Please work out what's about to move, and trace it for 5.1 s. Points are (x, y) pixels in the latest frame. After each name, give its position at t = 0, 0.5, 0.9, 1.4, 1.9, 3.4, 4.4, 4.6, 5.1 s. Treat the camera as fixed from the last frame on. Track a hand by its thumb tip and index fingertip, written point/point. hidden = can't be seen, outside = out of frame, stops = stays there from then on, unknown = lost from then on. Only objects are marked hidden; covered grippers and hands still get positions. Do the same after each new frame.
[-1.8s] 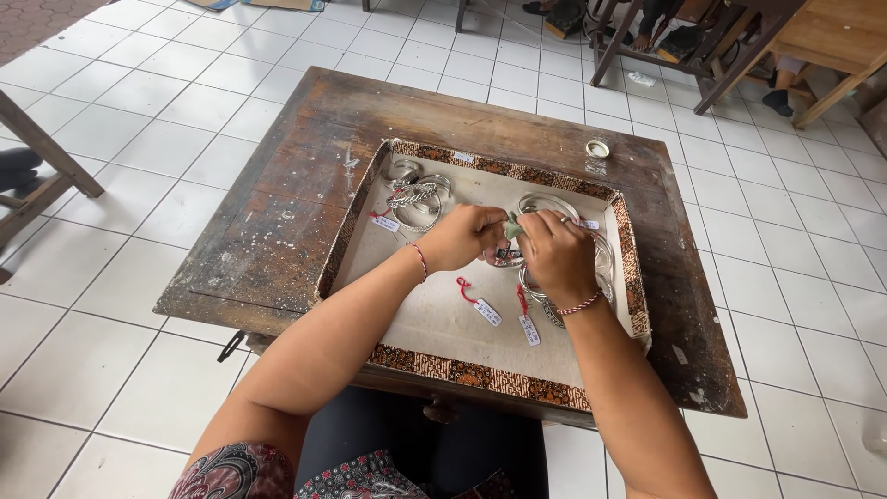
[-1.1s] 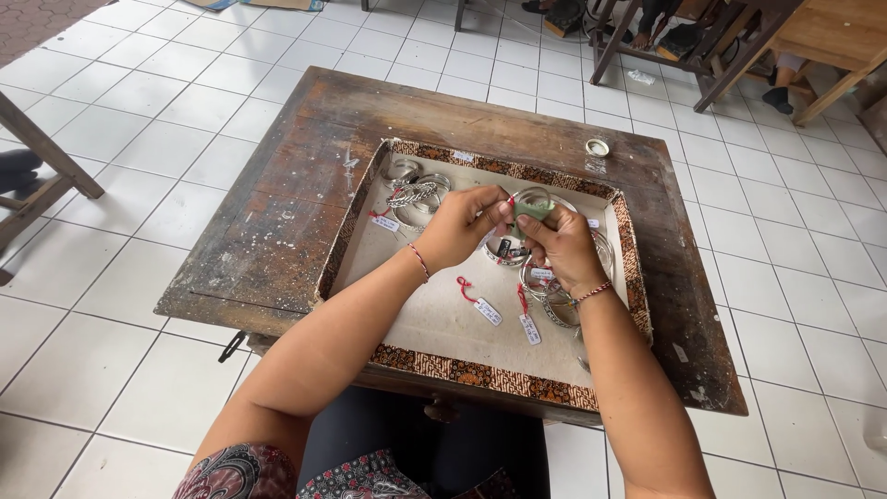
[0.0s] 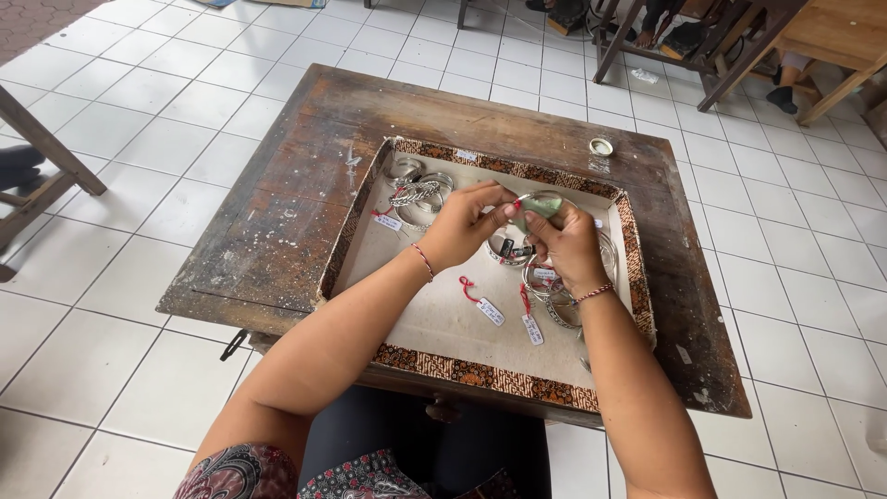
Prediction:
silver bangle with red-string tag: (534, 204) (530, 219) (533, 201) (529, 220) (531, 219) (530, 214) (537, 214) (541, 206) (521, 218)
left hand: (514, 205)/(518, 211) (520, 228)/(522, 229) (516, 211)/(520, 216) (518, 226)/(517, 236) (524, 232)/(523, 234) (524, 227)/(531, 226) (525, 226)/(527, 236) (525, 221)/(529, 229) (515, 230)/(513, 246)
right hand: (523, 211)/(528, 213) (545, 204)/(548, 206) (527, 205)/(534, 217) (545, 207)/(549, 207) (532, 212)/(541, 219) (536, 207)/(544, 212) (544, 201)/(550, 210) (528, 210)/(533, 216) (532, 218)/(535, 214)

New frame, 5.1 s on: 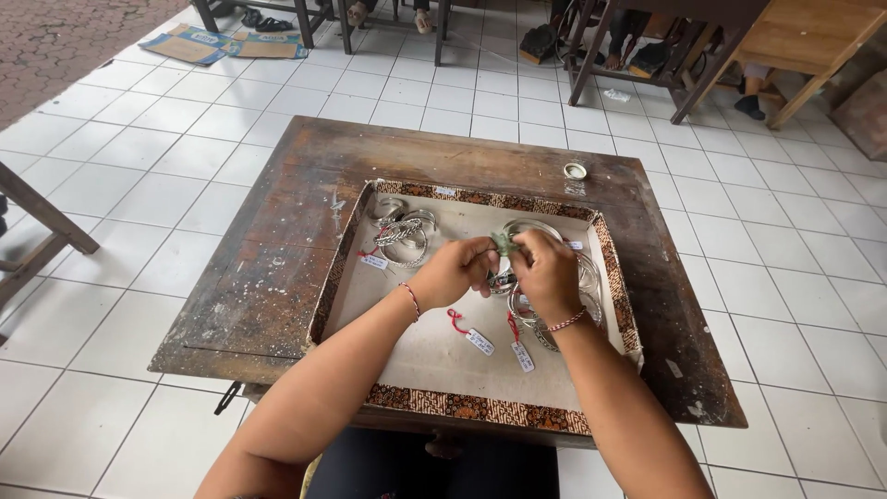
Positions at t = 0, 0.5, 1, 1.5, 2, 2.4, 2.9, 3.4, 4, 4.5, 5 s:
left hand: (493, 259)/(493, 275) (492, 247)/(497, 259) (488, 267)/(488, 278) (487, 238)/(493, 254) (493, 257)/(494, 268) (483, 236)/(487, 252) (488, 251)/(489, 263) (489, 261)/(489, 272) (491, 254)/(491, 271) (494, 250)/(492, 260) (498, 257)/(496, 283)
right hand: (510, 247)/(512, 243) (505, 239)/(515, 253) (510, 257)/(507, 252) (498, 247)/(507, 257) (509, 247)/(510, 244) (510, 241)/(518, 247) (508, 247)/(504, 233) (502, 252)/(502, 252) (501, 258)/(504, 249) (523, 233)/(532, 236) (507, 244)/(512, 246)

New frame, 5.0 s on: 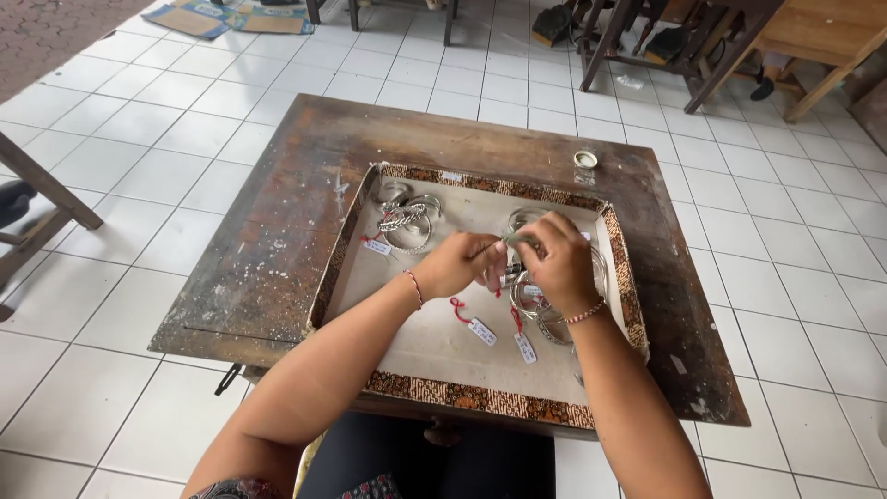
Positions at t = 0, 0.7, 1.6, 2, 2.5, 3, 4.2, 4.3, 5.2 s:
silver bangle with red-string tag: (507, 243) (514, 230) (510, 220) (500, 243) (510, 230) (508, 234) (499, 217) (504, 226) (512, 241)
left hand: (505, 247)/(502, 273) (506, 238)/(502, 255) (504, 226)/(512, 243) (497, 251)/(498, 267) (497, 224)/(502, 247) (499, 238)/(503, 255) (476, 203)/(485, 228) (485, 210)/(490, 237) (492, 262)/(488, 268)
right hand: (515, 233)/(520, 236) (523, 229)/(533, 237) (508, 240)/(517, 254) (509, 241)/(514, 238) (500, 244)/(504, 247) (515, 230)/(521, 231) (492, 249)/(495, 249) (497, 242)/(501, 243) (521, 235)/(526, 237)

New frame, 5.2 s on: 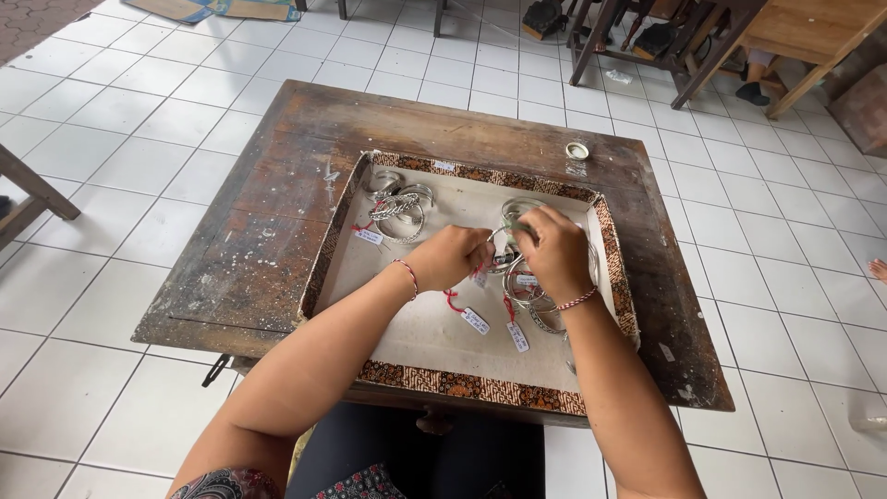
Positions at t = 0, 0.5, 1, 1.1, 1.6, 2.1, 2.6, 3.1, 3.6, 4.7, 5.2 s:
green polishing cloth: (517, 222) (509, 221) (515, 221) (516, 220) (501, 227) (505, 217) (504, 222) (497, 225) (516, 215) (520, 211) (510, 228)
silver bangle with red-string tag: (504, 230) (505, 232) (505, 217) (508, 216) (498, 232) (502, 223) (503, 214) (497, 231) (510, 209) (508, 217) (505, 235)
left hand: (485, 251)/(480, 257) (494, 243)/(494, 248) (490, 222)/(485, 233) (493, 227)/(489, 242) (493, 236)/(485, 254) (494, 229)/(492, 245) (489, 218)/(484, 242) (496, 237)/(485, 257) (492, 223)/(493, 238) (498, 230)/(504, 225) (498, 248)/(498, 252)
right hand: (514, 224)/(519, 226) (511, 224)/(518, 224) (511, 219)/(516, 232) (512, 215)/(517, 226) (503, 233)/(496, 218) (510, 220)/(514, 220) (500, 223)/(504, 243) (507, 227)/(504, 219) (510, 219)/(514, 231) (516, 218)/(523, 230) (519, 226)/(515, 222)

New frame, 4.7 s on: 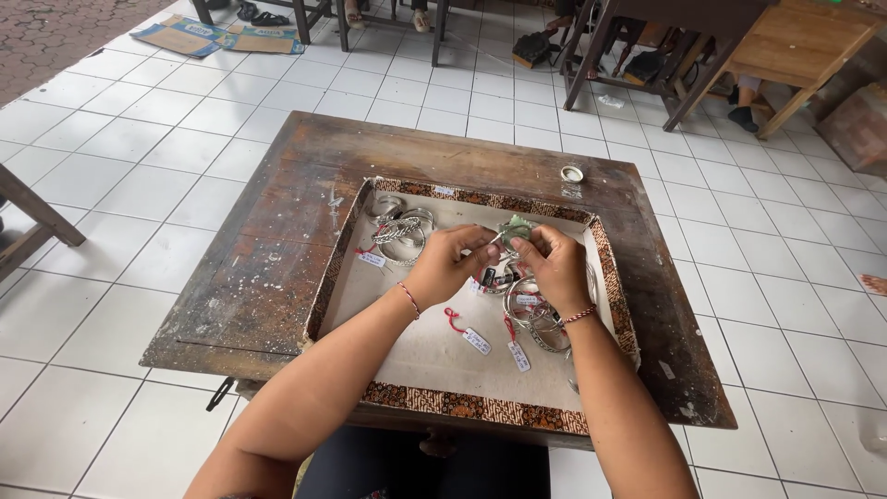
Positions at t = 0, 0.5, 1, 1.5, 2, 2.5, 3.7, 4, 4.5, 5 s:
green polishing cloth: (517, 231) (508, 247) (513, 236) (500, 250) (510, 240) (505, 241) (510, 236) (500, 249) (508, 237) (499, 251)
silver bangle with red-string tag: (506, 237) (503, 254) (511, 238) (496, 254) (507, 232) (500, 245) (505, 237) (497, 250) (503, 230) (495, 252)
left hand: (496, 250)/(502, 245) (497, 267)/(497, 271) (495, 250)/(498, 260) (492, 262)/(486, 275) (491, 242)/(493, 250) (489, 252)/(487, 267) (489, 250)/(488, 263) (493, 257)/(490, 271) (483, 234)/(485, 249) (490, 258)/(485, 272)
right hand: (513, 238)/(521, 249) (516, 245)/(512, 242) (505, 248)/(511, 256) (512, 251)/(506, 246) (500, 254)/(505, 252) (504, 249)/(513, 251) (507, 248)/(516, 253) (505, 252)/(506, 244) (501, 244)/(507, 249) (498, 256)/(505, 251)

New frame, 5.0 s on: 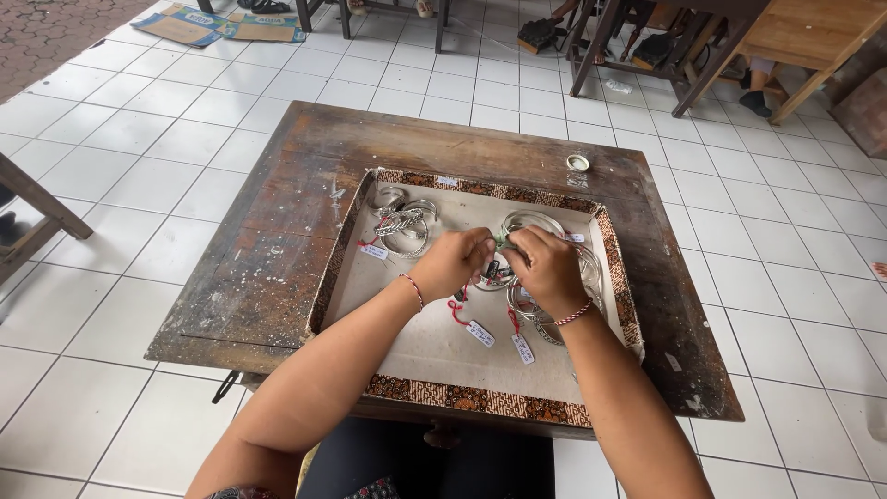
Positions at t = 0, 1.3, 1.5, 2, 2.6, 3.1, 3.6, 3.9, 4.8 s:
green polishing cloth: (502, 243) (515, 227) (511, 232) (513, 231) (501, 245) (520, 230) (502, 243) (523, 227) (511, 231)
silver bangle with red-string tag: (498, 244) (510, 234) (509, 232) (507, 240) (497, 250) (511, 229) (498, 246) (514, 233) (508, 245)
left hand: (493, 250)/(487, 264) (499, 242)/(495, 251) (495, 238)/(493, 251) (499, 252)/(490, 264) (494, 259)/(486, 272) (495, 242)/(493, 246) (490, 253)/(488, 265) (499, 248)/(497, 254) (499, 258)/(494, 270)
right hand: (501, 247)/(508, 243) (506, 238)/(516, 247) (502, 243)/(510, 248) (519, 237)/(521, 236) (512, 248)/(506, 244) (514, 231)/(522, 245) (512, 244)/(509, 239) (520, 230)/(528, 236) (519, 236)/(521, 232)

